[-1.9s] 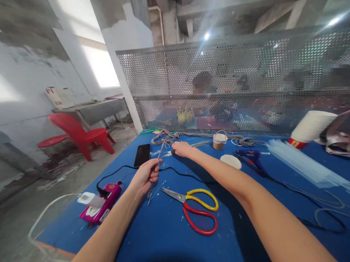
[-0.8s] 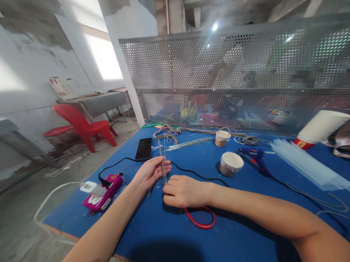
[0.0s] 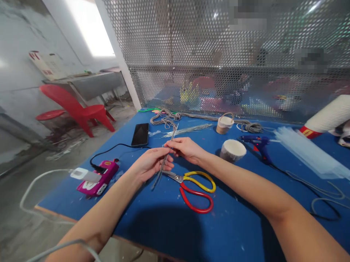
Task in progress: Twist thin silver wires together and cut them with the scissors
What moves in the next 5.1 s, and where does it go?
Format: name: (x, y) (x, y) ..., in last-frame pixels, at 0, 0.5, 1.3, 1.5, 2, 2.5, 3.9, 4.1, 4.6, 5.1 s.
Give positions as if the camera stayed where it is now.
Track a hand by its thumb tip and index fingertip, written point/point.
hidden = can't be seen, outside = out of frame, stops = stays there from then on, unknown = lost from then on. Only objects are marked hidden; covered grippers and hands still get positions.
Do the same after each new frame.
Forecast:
bunch of silver wires and grey cord: (166, 156) (182, 132) (177, 136) (175, 138) (173, 139) (168, 138) (169, 144) (172, 146) (174, 142) (175, 145)
left hand: (169, 151)/(173, 152) (163, 144)/(173, 150) (158, 145)/(165, 147) (156, 144)/(164, 146) (159, 144)/(166, 144) (161, 145)/(168, 147) (169, 149)/(171, 149) (173, 152)/(175, 150) (174, 148)/(173, 154) (173, 151)/(177, 148)
right hand: (163, 143)/(165, 148) (184, 119)/(184, 126) (174, 129)/(175, 136) (172, 135)/(171, 139) (167, 144)/(167, 152) (164, 144)/(162, 147) (172, 128)/(174, 136) (175, 131)/(176, 138) (178, 132)/(178, 139) (178, 136)/(177, 143)

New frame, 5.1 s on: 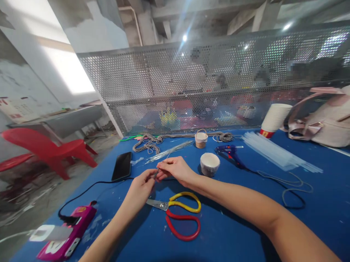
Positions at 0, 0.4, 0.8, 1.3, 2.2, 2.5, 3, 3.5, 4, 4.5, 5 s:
scissors with red and yellow handles: (176, 211) (176, 211) (176, 211) (176, 211) (176, 211) (176, 211) (176, 211) (176, 211) (173, 210) (193, 204) (198, 194)
short patterned paper cup: (209, 164) (209, 164) (209, 164) (209, 164) (209, 164) (209, 164) (208, 162) (196, 146) (198, 150) stops
left hand: (155, 178)/(160, 174) (157, 178)/(158, 178) (156, 179)/(158, 179) (156, 180)/(158, 181) (156, 180)/(157, 178) (155, 180)/(155, 179) (155, 180)/(156, 178) (155, 181)/(156, 179) (156, 180)/(158, 179) (154, 179)/(158, 178) (157, 180)/(159, 176)
right hand: (155, 164)/(157, 170) (155, 166)/(157, 171) (156, 166)/(159, 170) (155, 170)/(156, 172) (155, 170)/(157, 174) (152, 175)/(154, 172) (214, 168)/(212, 170) (201, 150)/(198, 152) (188, 215)/(186, 209) (204, 212)/(192, 193) (188, 203)/(186, 190)

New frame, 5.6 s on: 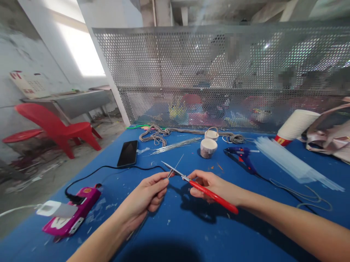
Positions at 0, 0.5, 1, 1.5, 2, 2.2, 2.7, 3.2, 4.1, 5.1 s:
scissors with red and yellow handles: (200, 187) (202, 187) (208, 188) (202, 206) (209, 208) stops
bunch of silver wires and grey cord: (170, 175) (169, 176) (165, 174) (161, 170) (162, 169) (162, 168) (162, 168) (163, 170) (180, 181) (184, 175)
left hand: (171, 180)/(173, 176) (171, 179)/(169, 180) (170, 178)/(165, 180) (166, 172)/(162, 173) (167, 172)/(162, 173) (167, 173)/(162, 173) (166, 174)/(162, 173) (168, 173)/(164, 175) (186, 182)/(181, 186) unknown
right hand: (186, 193)/(188, 187) (190, 192)/(190, 188) (196, 193)/(197, 189) (209, 219)/(199, 201) (210, 150)/(206, 147) (211, 149)/(206, 149) (208, 150)/(204, 149) (209, 151)/(204, 147) (182, 178)/(184, 181) (181, 176)/(187, 173)

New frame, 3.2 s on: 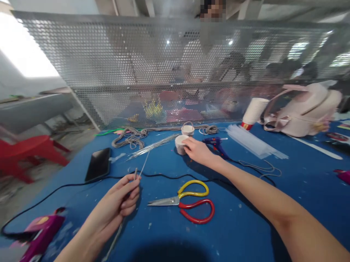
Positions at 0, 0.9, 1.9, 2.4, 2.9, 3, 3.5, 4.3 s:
bunch of silver wires and grey cord: (136, 177) (156, 184) (160, 177) (156, 191) (161, 201) (162, 197) (170, 173) (168, 176)
left hand: (141, 179)/(138, 182) (162, 183)/(158, 189) unknown
right hand: (186, 147)/(181, 144) (157, 181)/(161, 183) (156, 179)/(162, 175) (157, 170)/(159, 173) (164, 173)/(164, 179) (167, 169)/(167, 175) (175, 149)/(176, 154) (167, 166)/(167, 169)

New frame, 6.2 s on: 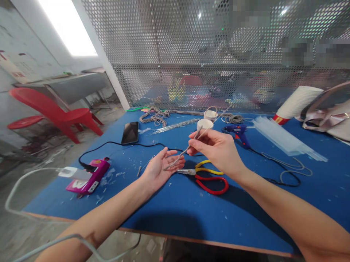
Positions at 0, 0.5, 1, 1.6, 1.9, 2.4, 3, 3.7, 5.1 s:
bunch of silver wires and grey cord: (188, 148) (186, 148) (184, 148) (184, 147) (182, 153) (181, 151) (182, 148) (191, 147) (180, 140)
left hand: (168, 149)/(176, 152) (175, 153)/(182, 158) (180, 155)/(182, 161) (180, 150)/(181, 155) (184, 154)/(185, 160) (185, 155)/(179, 162) (186, 150)/(181, 161) (195, 150)/(188, 160) (185, 143)/(182, 146)
right hand: (189, 142)/(190, 140) (188, 143)/(188, 139) (188, 140)/(188, 138) (187, 137)/(189, 138) (185, 139)/(187, 139) (179, 146)/(181, 144) (178, 146)/(181, 148) (191, 137)/(192, 143) (206, 175)/(201, 170)

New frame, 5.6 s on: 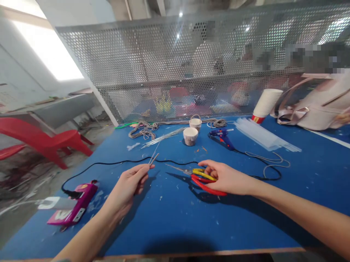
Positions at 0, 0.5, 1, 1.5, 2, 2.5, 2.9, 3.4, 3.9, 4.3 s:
scissors with red and yellow handles: (197, 177) (197, 174) (195, 174) (195, 174) (188, 179) (177, 181) (178, 183) (196, 193) (210, 198) (221, 190)
bunch of silver wires and grey cord: (151, 162) (162, 167) (166, 171) (167, 171) (161, 182) (151, 190) (150, 191) (138, 175) (182, 178) (152, 166)
left hand: (152, 164)/(155, 168) (161, 170)/(165, 175) (166, 172)/(169, 180) (167, 173)/(170, 181) (160, 185)/(163, 190) (151, 193)/(154, 197) (150, 194)/(152, 197) (139, 180)/(143, 185) (180, 181)/(180, 182) (148, 173)/(151, 173)
right hand: (203, 188)/(196, 169) (185, 179)/(187, 175) (184, 177)/(187, 176) (185, 179)/(189, 179) (176, 182)/(187, 186) (160, 186)/(175, 188) (159, 185)/(178, 190) (192, 204)/(197, 195) (213, 202)/(205, 187) (223, 197)/(216, 181)

